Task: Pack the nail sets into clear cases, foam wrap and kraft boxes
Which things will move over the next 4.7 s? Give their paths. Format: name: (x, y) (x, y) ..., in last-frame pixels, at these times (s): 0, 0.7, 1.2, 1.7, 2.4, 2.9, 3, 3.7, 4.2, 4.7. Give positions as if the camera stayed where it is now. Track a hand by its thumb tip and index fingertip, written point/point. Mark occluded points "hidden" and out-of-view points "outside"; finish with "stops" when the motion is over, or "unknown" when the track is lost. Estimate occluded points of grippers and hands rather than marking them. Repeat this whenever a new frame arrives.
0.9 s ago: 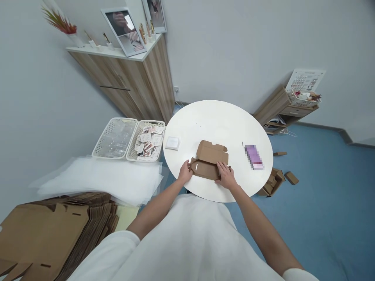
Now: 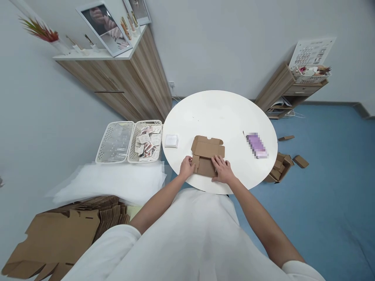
kraft cardboard box: (207, 157) (208, 157) (210, 156) (210, 157) (214, 157) (218, 157) (219, 155) (226, 147) (225, 143) (226, 142)
left hand: (193, 165)/(193, 160) (198, 176)/(195, 155) (199, 178)/(200, 156) (201, 178)/(201, 156) (208, 181)/(202, 158) (210, 180)/(205, 164) (212, 179)/(206, 164) (223, 171)/(214, 158) (221, 165)/(210, 154) (211, 161)/(201, 152)
right hand: (213, 180)/(212, 159) (215, 180)/(213, 159) (226, 173)/(235, 162) (226, 174)/(225, 164) (226, 172)/(226, 170) (229, 171)/(230, 168) (229, 170)/(230, 167) (239, 164)/(237, 157) (237, 159)/(236, 153) (234, 156)/(238, 149)

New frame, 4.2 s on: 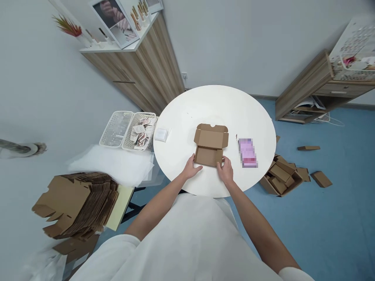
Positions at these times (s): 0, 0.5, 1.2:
kraft cardboard box: (210, 145) (209, 144) (200, 141)
left hand: (202, 167)/(194, 153) (191, 161)/(185, 150) (161, 140)/(159, 135)
right hand: (219, 164)/(222, 157) (215, 161)/(222, 153) (163, 138)/(168, 135)

